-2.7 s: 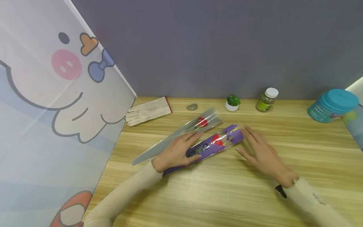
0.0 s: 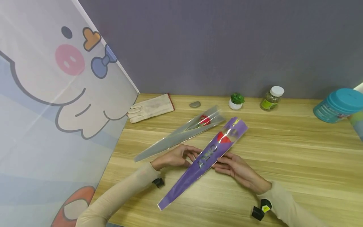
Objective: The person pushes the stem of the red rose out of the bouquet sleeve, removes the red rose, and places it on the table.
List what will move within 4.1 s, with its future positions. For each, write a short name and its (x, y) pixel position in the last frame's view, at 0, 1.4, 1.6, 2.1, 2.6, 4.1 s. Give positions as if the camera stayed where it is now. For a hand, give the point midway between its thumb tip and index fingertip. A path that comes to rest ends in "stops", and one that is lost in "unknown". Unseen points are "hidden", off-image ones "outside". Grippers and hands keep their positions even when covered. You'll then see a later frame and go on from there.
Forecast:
purple bouquet sleeve: (206, 159) (217, 152) (217, 152) (218, 152) (219, 153) (219, 147)
large red rose with leafy stem: (224, 138) (233, 129) (233, 129) (233, 129) (234, 129) (234, 124)
left hand: (196, 161) (213, 154) (214, 154) (217, 154) (219, 155) (212, 149)
right hand: (219, 159) (224, 150) (224, 150) (222, 148) (223, 149) (226, 144)

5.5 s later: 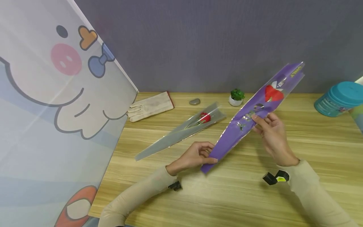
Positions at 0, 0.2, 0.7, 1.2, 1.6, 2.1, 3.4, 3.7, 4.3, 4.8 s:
purple bouquet sleeve: (247, 119) (250, 117) (250, 118) (248, 119) (247, 121) (247, 122) (245, 124) stops
large red rose with leafy stem: (273, 95) (277, 93) (276, 95) (272, 96) (269, 98) (268, 98) (263, 98) (263, 100) (262, 102) (265, 104)
left hand: (219, 160) (219, 161) (218, 160) (220, 163) (219, 164) (221, 166) (224, 164) (224, 163) stops
right hand: (259, 113) (262, 111) (261, 113) (258, 114) (256, 116) (255, 119) (247, 126) (245, 127) (243, 129) (247, 128)

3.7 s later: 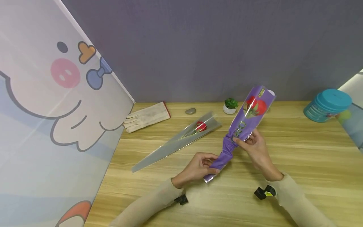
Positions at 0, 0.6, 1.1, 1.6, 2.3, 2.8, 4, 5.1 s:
purple bouquet sleeve: (239, 131) (239, 132) (240, 132) (247, 129) (249, 129) (248, 129) (243, 127) (242, 127)
large red rose with leafy stem: (255, 107) (254, 109) (257, 110) (269, 103) (275, 101) (274, 100) (266, 100) (266, 99)
left hand: (221, 169) (222, 169) (223, 168) (222, 171) (219, 169) (218, 172) (223, 161) (224, 161)
right hand: (240, 134) (238, 136) (241, 135) (252, 127) (256, 125) (254, 125) (246, 125) (243, 129)

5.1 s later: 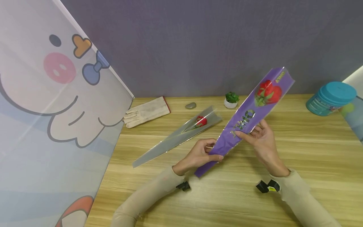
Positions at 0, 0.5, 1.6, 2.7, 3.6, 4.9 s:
purple bouquet sleeve: (243, 122) (241, 121) (238, 125) (240, 124) (240, 125) (237, 126)
large red rose with leafy stem: (268, 94) (265, 93) (261, 97) (266, 92) (265, 93) (259, 94)
left hand: (225, 157) (225, 154) (225, 150) (225, 154) (226, 154) (226, 147)
right hand: (245, 124) (238, 128) (235, 133) (242, 128) (242, 126) (239, 126)

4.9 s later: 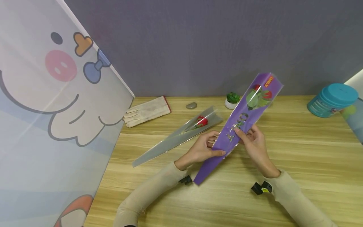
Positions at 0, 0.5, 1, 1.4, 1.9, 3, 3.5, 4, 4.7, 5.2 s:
large red rose with leafy stem: (261, 95) (261, 97) (262, 95) (262, 95) (259, 93) (256, 74) (261, 74) (270, 68) stops
right hand: (240, 127) (241, 126) (241, 124) (241, 125) (237, 127) (232, 132) (234, 130) (238, 124) stops

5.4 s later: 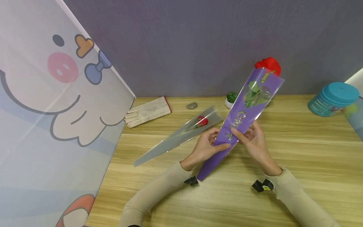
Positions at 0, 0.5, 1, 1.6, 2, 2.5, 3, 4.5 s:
large red rose with leafy stem: (267, 69) (266, 70) (266, 72) (267, 73) (261, 74) (265, 72) (263, 72) (274, 65)
right hand: (238, 124) (238, 125) (240, 123) (240, 123) (238, 125) (237, 126) (233, 129) (236, 128)

